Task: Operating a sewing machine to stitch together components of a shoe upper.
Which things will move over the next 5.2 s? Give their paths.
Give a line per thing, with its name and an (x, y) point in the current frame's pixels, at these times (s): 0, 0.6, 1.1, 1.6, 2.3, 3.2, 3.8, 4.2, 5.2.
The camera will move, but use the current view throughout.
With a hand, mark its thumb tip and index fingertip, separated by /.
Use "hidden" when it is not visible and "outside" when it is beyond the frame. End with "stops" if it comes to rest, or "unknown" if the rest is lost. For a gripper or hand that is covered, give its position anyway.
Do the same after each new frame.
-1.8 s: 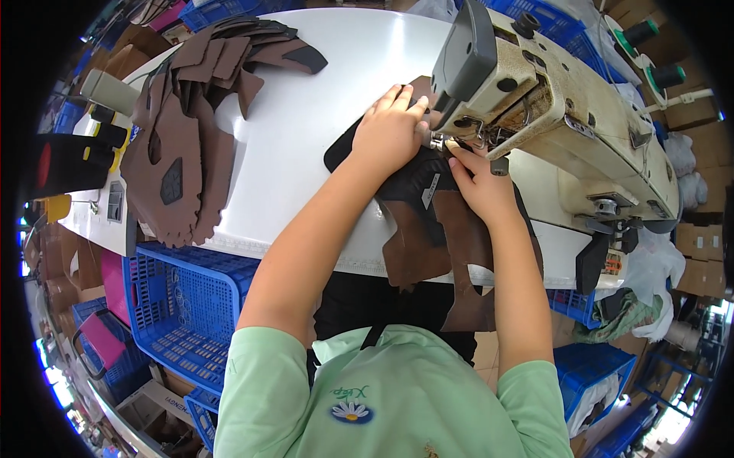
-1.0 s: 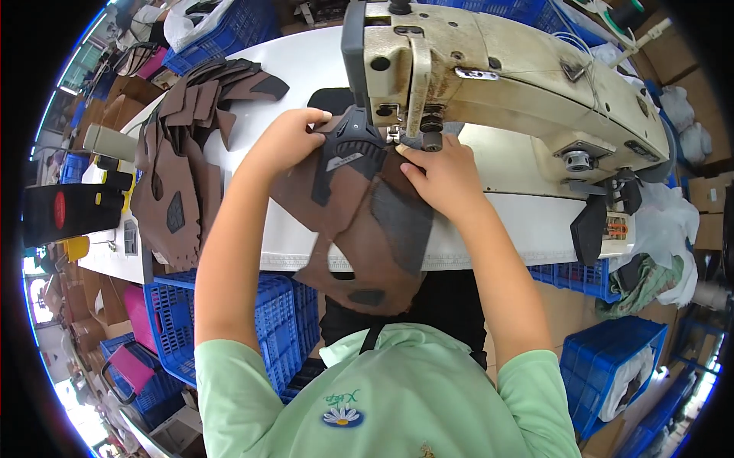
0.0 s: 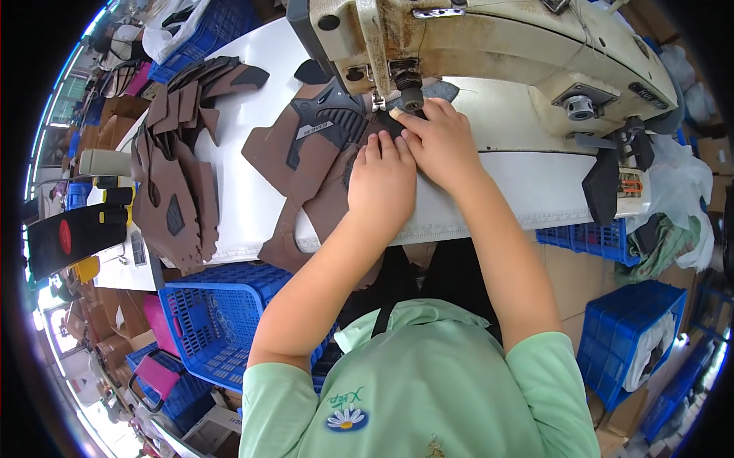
brown and black shoe upper: (327, 166) (319, 154) (320, 154) (317, 148) (320, 151) (320, 145) (321, 154) (320, 165) (291, 110)
left hand: (397, 172)/(395, 135) (377, 180)/(389, 158) (374, 178)/(392, 157) (371, 178)/(389, 158) (385, 169)/(394, 150) (389, 155)/(391, 147) (400, 197)/(412, 171) (343, 262)/(373, 252) (229, 135)/(203, 130)
right hand: (409, 134)/(400, 116) (413, 134)/(402, 117) (414, 132)/(402, 116) (414, 130)/(404, 114) (416, 122)/(405, 107) (414, 112)/(404, 99) (414, 112)/(414, 100) (420, 117)/(422, 110) (385, 147)/(401, 128)

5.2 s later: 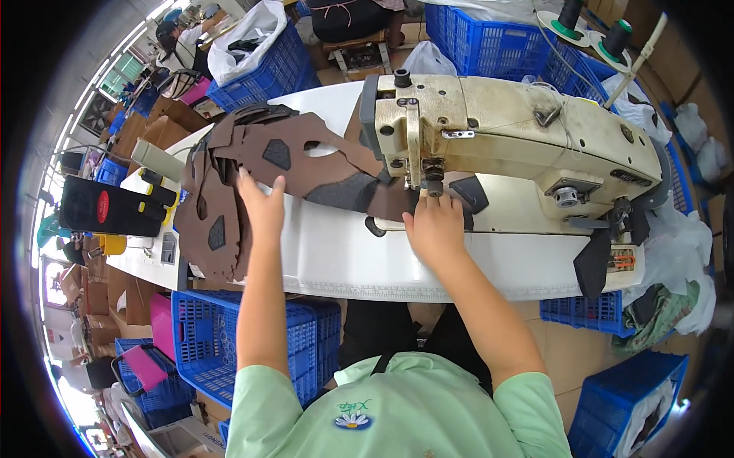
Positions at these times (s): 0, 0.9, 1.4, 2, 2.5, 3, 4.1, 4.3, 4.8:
brown and black shoe upper: (344, 172) (351, 176) (357, 174) (361, 175) (346, 173) (373, 159) (358, 172) stops
left hand: (288, 177)/(267, 166) (412, 229)/(412, 209) (413, 227)/(414, 210) (414, 229)/(414, 211) (413, 230)/(418, 211) (430, 227)/(432, 212) (388, 219)/(405, 198) (385, 218)/(405, 198) (383, 215)/(403, 197)
right hand: (414, 219)/(430, 204) (668, 204)/(659, 198) (665, 137)/(669, 151) (674, 161)/(669, 172) (484, 243)/(479, 223) (454, 217)/(449, 196) (431, 228)/(424, 210) (436, 226)/(427, 210) (437, 224)/(427, 208)

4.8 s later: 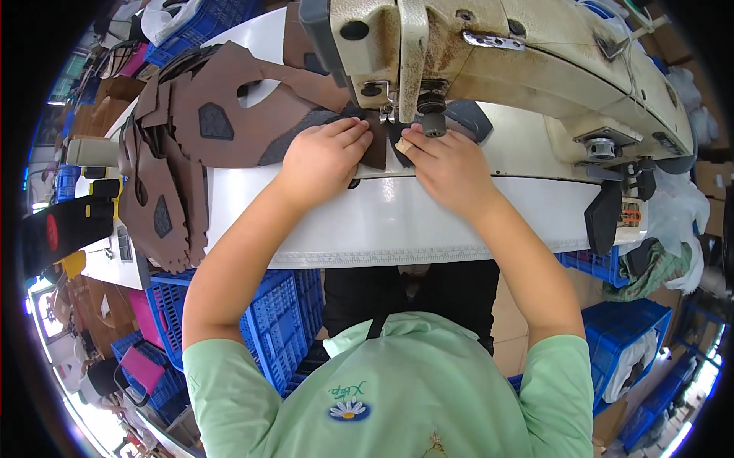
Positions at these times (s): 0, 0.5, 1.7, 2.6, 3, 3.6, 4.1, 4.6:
brown and black shoe upper: (310, 105) (307, 106) (306, 101) (297, 90) (293, 81) (287, 76) (286, 74) (284, 63)
left hand: (347, 158)/(371, 133) (353, 160)/(372, 135) (355, 156)/(371, 130) (351, 140)/(372, 131) (344, 127)/(368, 118) (346, 128)/(364, 122) (359, 121)/(367, 121) (353, 118)/(361, 114)
right hand: (419, 164)/(404, 145) (424, 161)/(407, 143) (419, 160)/(408, 143) (419, 157)/(423, 152) (420, 158)/(425, 154) (412, 147)/(405, 137) (414, 151)/(417, 147) (405, 141)/(401, 127)

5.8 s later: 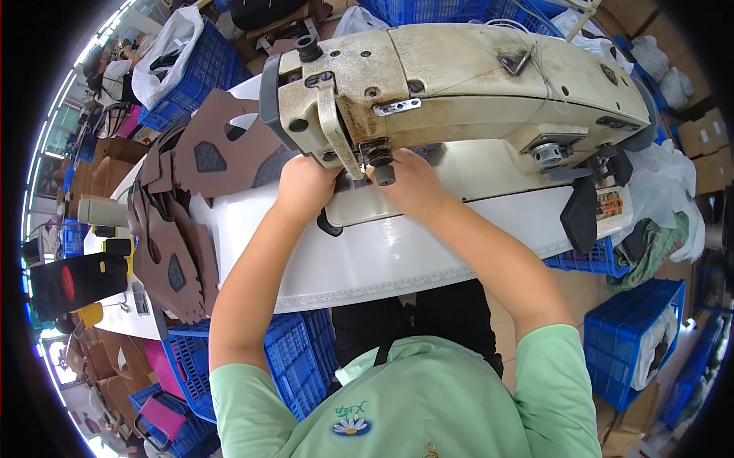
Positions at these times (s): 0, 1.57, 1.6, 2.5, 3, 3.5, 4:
brown and black shoe upper: (252, 137) (231, 163) (231, 162) (228, 134) (261, 179) (266, 194) (245, 200)
orange-handled thread snips: (609, 204) (609, 204) (609, 204) (647, 222) (354, 236) (312, 201) (354, 225)
left hand: (329, 171)/(340, 164) (304, 178)/(315, 166) (302, 178)/(315, 165) (305, 147)/(310, 133) (319, 207)/(310, 183) (337, 199)/(325, 180) (295, 212)/(286, 184)
right hand: (371, 177)/(373, 171) (647, 148)/(642, 148) (630, 172)/(627, 169) (634, 230)/(637, 220) (357, 247)/(350, 210) (329, 187)/(343, 152) (355, 215)/(352, 223)

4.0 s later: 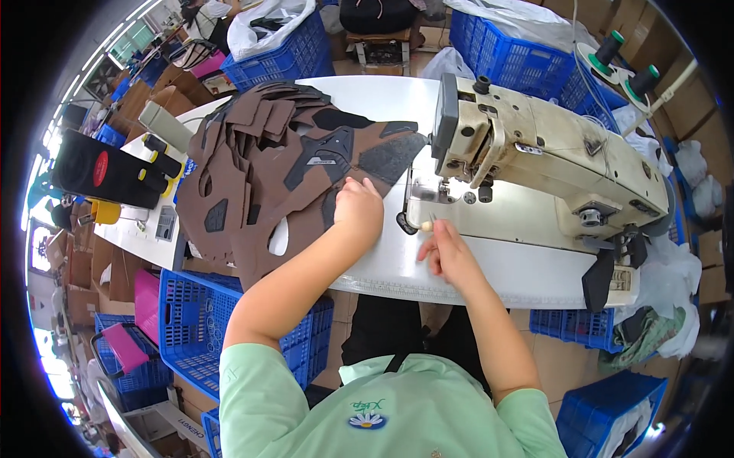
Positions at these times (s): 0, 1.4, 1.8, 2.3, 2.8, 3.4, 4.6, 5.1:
brown and black shoe upper: (321, 177) (287, 149) (301, 246) (297, 258) (301, 257) (303, 258) (307, 265) (244, 246)
orange-handled thread snips: (435, 229) (393, 237) (389, 245) (392, 241) (388, 242) (394, 248) (404, 253) (328, 347)
left hand: (363, 206)/(364, 179) (263, 198)/(275, 163) (261, 297)/(272, 260) (264, 312)/(269, 280) (263, 313)/(269, 280) (263, 311)/(270, 278) (270, 320)/(277, 286) (218, 229)/(219, 189)
right hand: (432, 223)/(423, 231) (393, 256)/(385, 218) (370, 266)/(380, 221) (371, 257)/(388, 216) (364, 258)/(382, 217) (371, 261)/(382, 223) (460, 255)/(435, 239) (376, 321)/(361, 318)

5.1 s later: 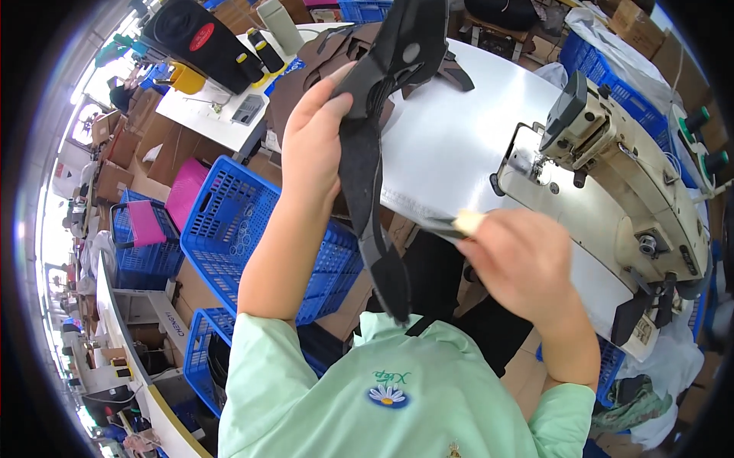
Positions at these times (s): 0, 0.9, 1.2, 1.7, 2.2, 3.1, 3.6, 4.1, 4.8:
brown and black shoe upper: (365, 126) (389, 127) (389, 127) (391, 128) (392, 129) (421, 190) (225, 209) (268, 254) (188, 276)
orange-handled thread snips: (447, 227) (404, 244) (402, 246) (403, 245) (419, 258) (422, 289) (372, 326) (315, 290) (351, 317)
left hand: (349, 98)/(362, 67) (381, 95)/(391, 65) (377, 96)/(389, 65) (381, 95)/(394, 64) (383, 94)/(394, 63) (431, 103)/(438, 75) (194, 186)/(185, 157) (205, 198)/(198, 173) (162, 278)/(147, 260)
right hand: (478, 235)/(479, 218) (425, 259)/(424, 240) (423, 256)/(418, 240) (424, 258)/(419, 240) (429, 274)/(430, 246) (453, 312)/(444, 293) (388, 333)/(367, 312) (345, 303)/(324, 289) (368, 322)/(352, 316)

